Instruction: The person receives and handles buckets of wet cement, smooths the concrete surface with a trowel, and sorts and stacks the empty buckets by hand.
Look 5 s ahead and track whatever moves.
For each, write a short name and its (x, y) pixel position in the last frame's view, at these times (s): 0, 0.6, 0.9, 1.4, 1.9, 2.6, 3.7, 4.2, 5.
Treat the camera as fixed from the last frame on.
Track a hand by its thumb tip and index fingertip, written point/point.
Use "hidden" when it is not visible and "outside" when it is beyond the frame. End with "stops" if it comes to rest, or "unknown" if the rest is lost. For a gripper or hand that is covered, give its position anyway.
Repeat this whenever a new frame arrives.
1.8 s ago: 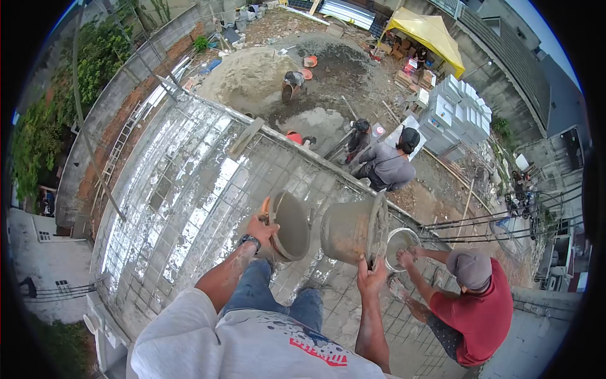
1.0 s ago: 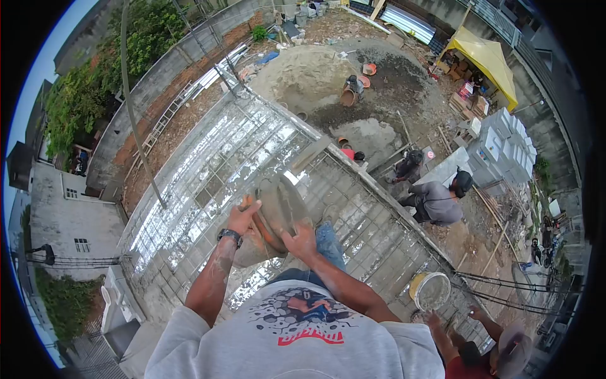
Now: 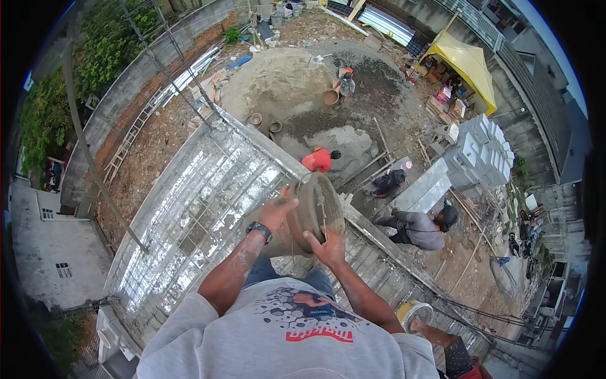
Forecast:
cement-coated bucket with orange rim: (282, 227) (189, 160) (179, 135) (190, 105) (219, 102) (216, 78) (227, 95) (212, 87) (212, 80)
grey cement-coated bucket: (315, 212) (221, 160) (211, 128) (221, 93) (237, 82) (232, 67) (254, 104) (239, 94) (228, 72)
left hand: (295, 202)/(288, 205) (208, 137)/(211, 143) (194, 113)/(198, 121) (206, 83)/(205, 91) (237, 87)/(234, 95) (230, 68)/(226, 76) (242, 83)/(241, 94) (228, 70)/(231, 81) (225, 67)/(226, 75)
right hand: (308, 235)/(321, 231) (228, 158)/(237, 160) (206, 130)/(223, 123) (217, 100)/(226, 94) (229, 87)/(240, 86) (221, 72)/(230, 72) (242, 109)/(252, 108) (229, 100)/(240, 99) (217, 76)/(229, 79)

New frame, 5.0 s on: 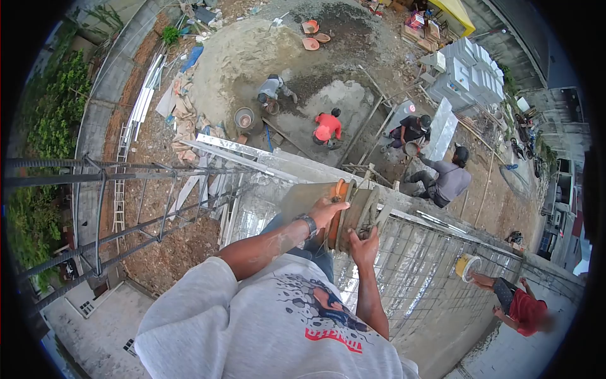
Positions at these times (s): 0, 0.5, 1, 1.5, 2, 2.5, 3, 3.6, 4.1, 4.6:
cement-coated bucket with orange rim: (313, 210) (307, 202) (309, 200) (313, 203) (313, 202) (314, 200) (359, 130) (328, 91) stops
grey cement-coated bucket: (361, 216) (353, 207) (356, 207) (360, 210) (360, 209) (360, 208) (413, 149) (332, 93) stops
left hand: (345, 205)/(344, 207) (337, 196)/(334, 201) (341, 196)/(337, 204) (344, 198)/(341, 205) (344, 198)/(341, 202) (343, 195)/(341, 201) (389, 128)/(377, 134) (286, 75)/(286, 78) (251, 219)/(238, 217) (320, 156)/(314, 159)
right hand: (352, 231)/(365, 225) (345, 221)/(357, 214) (348, 223)/(360, 217) (351, 224)/(362, 219) (350, 222)/(361, 218) (350, 222)/(362, 217) (402, 170)/(413, 163) (378, 17)/(387, 20) (352, 261)/(354, 266) (364, 250)/(365, 250)

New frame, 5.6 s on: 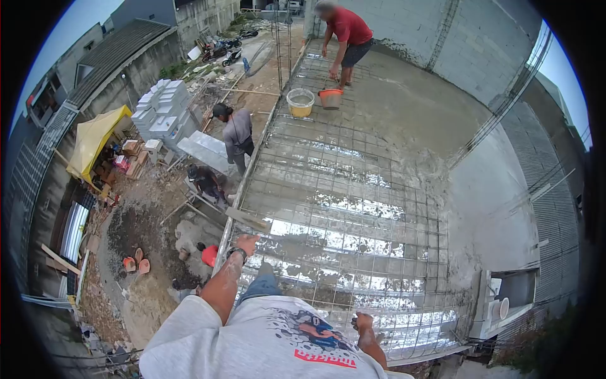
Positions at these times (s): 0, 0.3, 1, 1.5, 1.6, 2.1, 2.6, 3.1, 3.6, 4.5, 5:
left hand: (260, 237)/(255, 238) (282, 232)/(274, 236) (281, 197)/(276, 209) (277, 188)/(275, 194) (274, 194)/(270, 198) (273, 198)/(264, 208) (302, 187)/(295, 194) (318, 175)/(312, 183) (310, 190)/(304, 198) (318, 182)/(311, 190) (315, 186)/(310, 194)
right hand: (356, 312)/(356, 315) (356, 314)/(355, 317) (365, 225)/(365, 228) (363, 215)/(363, 218) (363, 213)/(363, 216) (353, 176)/(353, 179) (380, 204)/(381, 207) (399, 199)/(399, 202) (388, 183)/(388, 186) (390, 189)/(390, 192) (385, 189)/(385, 191)

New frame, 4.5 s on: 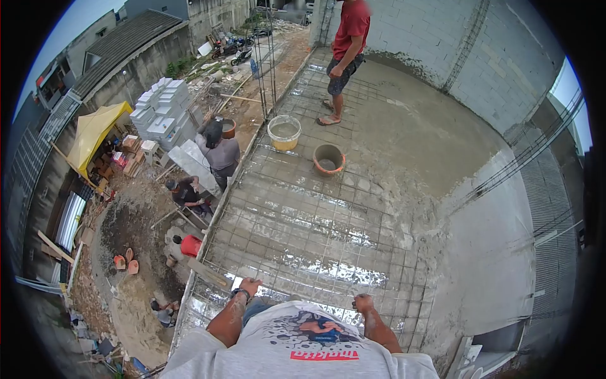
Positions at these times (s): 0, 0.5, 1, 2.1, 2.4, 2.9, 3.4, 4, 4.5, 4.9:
left hand: (262, 281)/(256, 285) (257, 286)/(253, 291) (262, 286)/(256, 292) (251, 301)/(245, 304) (232, 305)/(231, 306) (223, 303)/(215, 304) (212, 297)/(210, 300) (211, 301)/(208, 305) (216, 300)/(211, 303) (214, 301)/(212, 301)
right hand: (354, 296)/(354, 297) (349, 291)/(349, 291) (350, 291)/(350, 291) (342, 271)/(340, 271) (322, 267)/(321, 267) (319, 287)/(319, 287) (300, 290)/(301, 290) (295, 291)/(296, 291) (291, 288)/(293, 288) (300, 296)/(302, 296)

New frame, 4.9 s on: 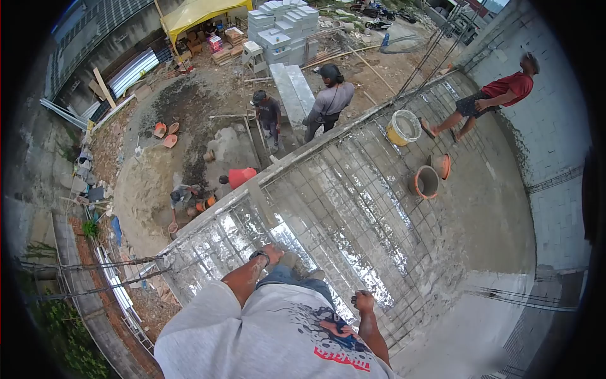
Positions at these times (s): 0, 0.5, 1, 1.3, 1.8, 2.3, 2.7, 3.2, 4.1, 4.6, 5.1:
left hand: (288, 257)/(280, 252) (282, 252)/(270, 245) (280, 251)/(270, 248) (283, 250)/(273, 248) (329, 248)/(318, 252) (346, 254)/(336, 257) (369, 231)/(360, 233) (437, 173)/(428, 171) (419, 186)/(411, 190) (448, 178)/(441, 181) (429, 180)/(423, 185)
right hand: (357, 291)/(356, 291) (351, 290)/(350, 290) (359, 290)/(357, 290) (364, 295)/(362, 295) (400, 289)/(397, 289) (427, 277)/(426, 277) (429, 288)/(427, 288) (463, 252)/(460, 254) (472, 213)/(471, 216) (477, 181)/(476, 183) (468, 197)/(468, 200)

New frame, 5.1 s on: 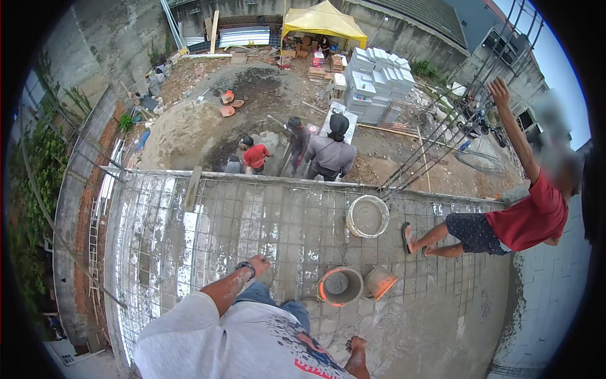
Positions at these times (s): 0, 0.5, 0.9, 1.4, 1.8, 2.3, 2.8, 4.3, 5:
left hand: (272, 263)/(267, 265) (266, 250)/(261, 249) (241, 253)/(235, 249) (258, 254)/(251, 247) (260, 256)/(252, 242) (243, 251)/(236, 239) (245, 254)/(239, 249) (298, 275)/(294, 273) (331, 286)/(330, 282)
right hand: (352, 335)/(350, 337) (346, 317)/(347, 317) (334, 320)/(334, 322) (334, 324)/(334, 326) (329, 323)/(329, 325) (330, 295)/(331, 296) (329, 304)/(330, 306) (365, 323)/(365, 326) (385, 287)/(386, 290)

